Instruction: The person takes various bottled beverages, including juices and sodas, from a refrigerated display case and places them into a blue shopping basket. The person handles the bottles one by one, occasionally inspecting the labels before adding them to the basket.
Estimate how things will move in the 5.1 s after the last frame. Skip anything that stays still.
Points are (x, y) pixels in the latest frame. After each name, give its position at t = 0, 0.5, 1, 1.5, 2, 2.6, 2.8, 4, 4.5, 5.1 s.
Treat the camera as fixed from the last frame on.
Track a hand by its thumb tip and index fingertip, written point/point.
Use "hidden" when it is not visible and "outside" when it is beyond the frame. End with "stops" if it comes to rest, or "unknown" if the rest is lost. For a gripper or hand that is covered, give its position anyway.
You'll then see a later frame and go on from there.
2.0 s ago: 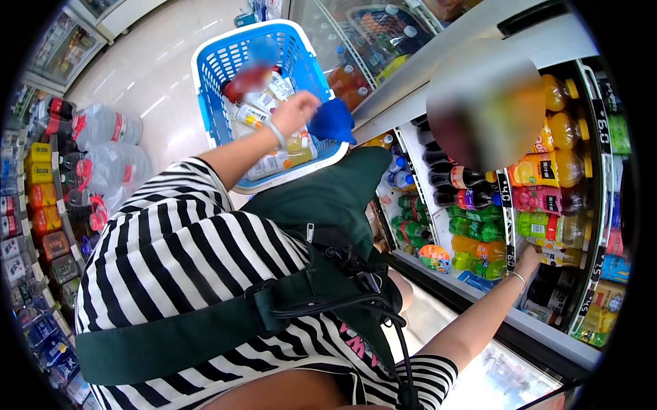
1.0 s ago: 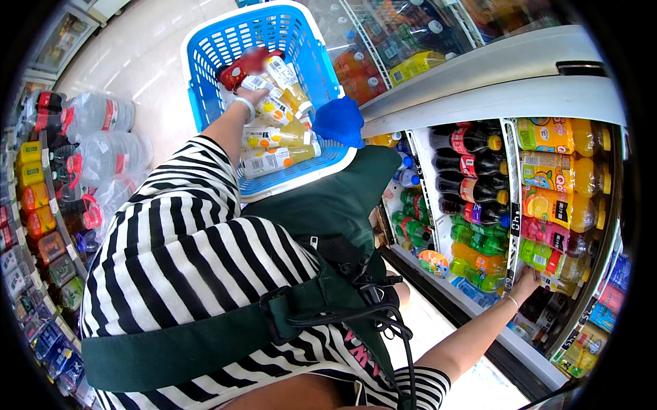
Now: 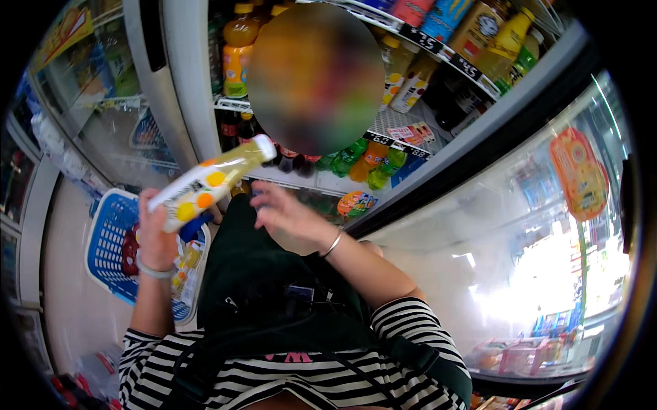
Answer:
white-capped juice bottle with yellow and orange dots: (208, 184) (398, 146) (388, 89) (391, 84) hidden hidden hidden (391, 83) stops
white-capped juice bottle with yellow and orange dots: (183, 270) (183, 270) (183, 270) (183, 270) (183, 270) (183, 270) (188, 266) (231, 220) (267, 205) (411, 106)
left hand: (160, 207)/(160, 193) (248, 240)/(243, 210) (251, 260)/(254, 245) (253, 254)/(257, 242) (243, 249)/(245, 242) (174, 276)/(168, 263) (188, 290)/(180, 272) (232, 246)/(225, 214) (282, 245)/(251, 203) (259, 254)/(259, 238)
right hand: (266, 207)/(261, 183) (359, 155)/(371, 138) (380, 103)/(392, 93) (377, 103)/(389, 96) (392, 104)/(396, 97) (397, 93)/(404, 97) (399, 94)/(405, 99) (286, 209)/(281, 195) (264, 233)/(270, 206) (389, 123)/(410, 99)

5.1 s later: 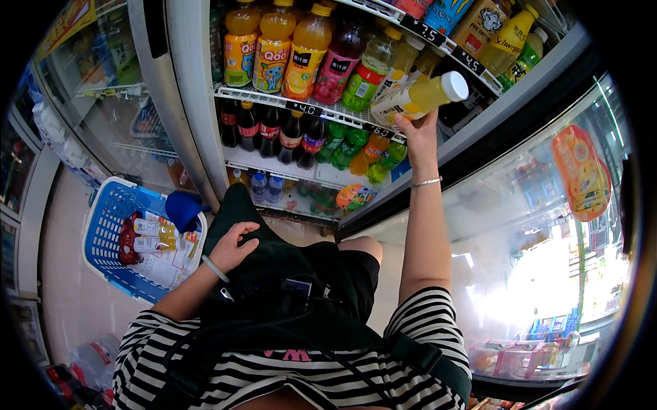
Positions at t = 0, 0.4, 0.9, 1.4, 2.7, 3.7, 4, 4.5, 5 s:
white-capped juice bottle with yellow and orange dots: (416, 99) (396, 85) (405, 86) (414, 86) (400, 85) stops
white-capped juice bottle with purple and yellow dots: (153, 244) (153, 244) (154, 243) (155, 242) (133, 243) (284, 199) (429, 133) (420, 91) (425, 93)
left hand: (257, 243)/(257, 228) (252, 247)/(254, 236) (258, 245)/(263, 235) (160, 232)/(160, 229) (126, 250)/(120, 253) (225, 161)/(231, 127) (204, 200)/(211, 183) (178, 228)/(180, 217) (150, 245)/(151, 238)
right hand: (394, 116)/(415, 94) (382, 108)/(404, 92) (399, 107)/(408, 99) (402, 98)/(412, 92) (413, 97)/(418, 92) (295, 232)/(283, 195) (394, 150)/(412, 126) (405, 102)/(415, 94) (421, 105)/(431, 96)

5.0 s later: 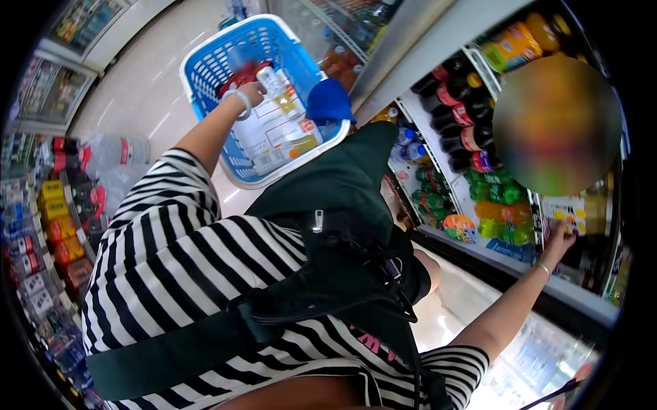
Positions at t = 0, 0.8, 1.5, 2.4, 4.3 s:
white-capped juice bottle with yellow and orange dots: (284, 153) (288, 151) (264, 117) (504, 225) (579, 208)
left hand: (263, 100)/(268, 95) (285, 163)/(285, 144) (273, 112)/(265, 113) (428, 226)/(467, 194) unknown
right hand: (562, 225)/(571, 227) (565, 231)/(575, 234) (567, 231)/(575, 234) (465, 209)/(482, 191) (549, 200)/(558, 211)

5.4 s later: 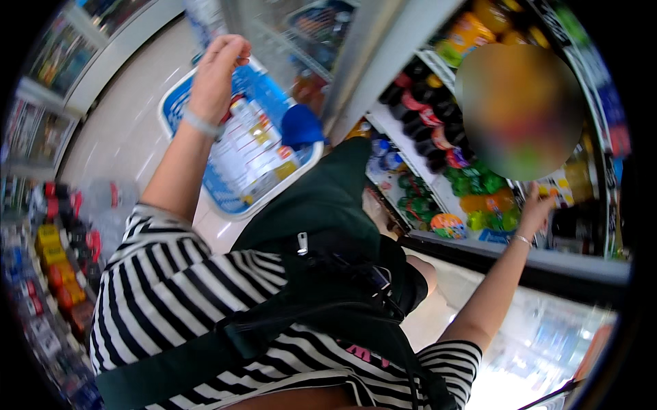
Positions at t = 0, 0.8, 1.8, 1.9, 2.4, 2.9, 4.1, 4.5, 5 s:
white-capped juice bottle with purple and yellow dots: (270, 179) (270, 177) (233, 178) (231, 198) (380, 171) (462, 226) (558, 186) (563, 209) (568, 209)
left hand: (234, 52)/(244, 52) (272, 192)/(269, 177) (238, 155)/(252, 169) (234, 172)/(250, 185) (363, 137)/(385, 153) (420, 190)/(430, 187) (362, 192)/(369, 189) (279, 120)/(284, 119) (268, 141)/(262, 147)
right hand: (535, 181)/(550, 188) (540, 183)/(553, 191) (538, 186)/(550, 189) (538, 194)/(550, 197) (408, 198)/(406, 184) (432, 233)/(437, 203) (541, 193)/(548, 192) (546, 209)/(556, 207) (550, 215)/(562, 211)

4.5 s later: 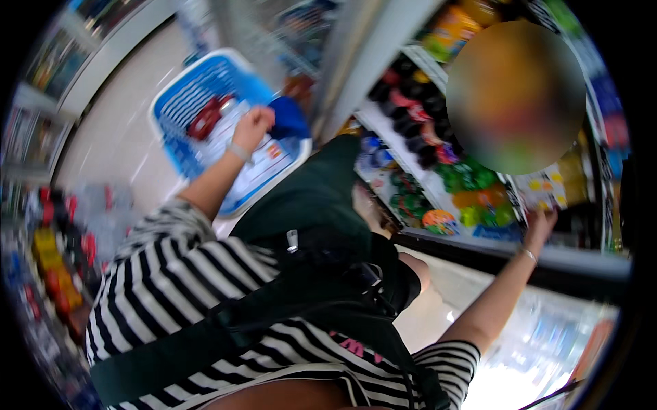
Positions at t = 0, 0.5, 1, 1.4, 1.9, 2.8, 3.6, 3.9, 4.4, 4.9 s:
white-capped juice bottle with yellow and orange dots: (234, 125) (234, 125) (235, 123) (223, 129) (232, 120) (394, 201) (393, 198) (389, 198) (387, 198) (393, 198)
left hand: (262, 122)/(267, 120) (253, 143)/(248, 149) (255, 130)/(255, 138) (211, 126)/(210, 134) (181, 93)/(192, 99) (379, 211)/(384, 198) (375, 210)/(376, 190) (373, 217)/(381, 202) (374, 215)/(377, 197) (377, 211)/(375, 195)
right hand: (537, 197)/(548, 194) (542, 203)/(554, 199) (540, 206)/(553, 198) (539, 198)/(552, 195) (503, 192)/(516, 185) (375, 225)/(376, 214) (366, 218)/(374, 207) (366, 220)/(373, 208) (367, 223)/(373, 206) (380, 219)/(378, 208)

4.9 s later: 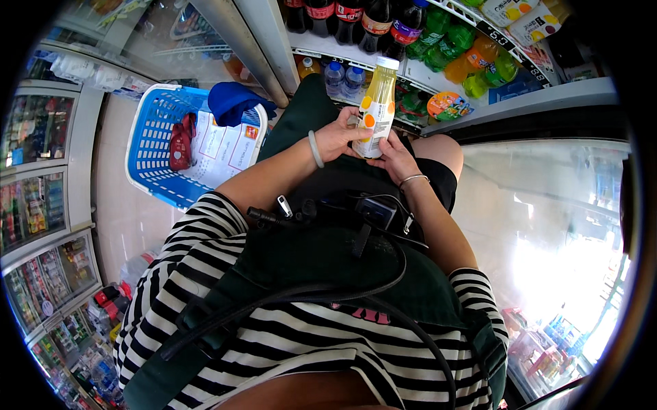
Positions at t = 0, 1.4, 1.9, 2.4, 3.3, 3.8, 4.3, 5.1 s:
left hand: (370, 130)/(364, 115) (370, 139)/(371, 121) (371, 138)/(371, 119) (369, 131)/(370, 120) (366, 123)/(374, 114) stops
right hand: (382, 136)/(375, 127) (388, 133)/(378, 124) (386, 132)/(376, 124) (386, 131)/(375, 124) (370, 142)/(382, 124) (369, 143)/(382, 125) (380, 135)/(382, 125) (379, 136)/(382, 126)

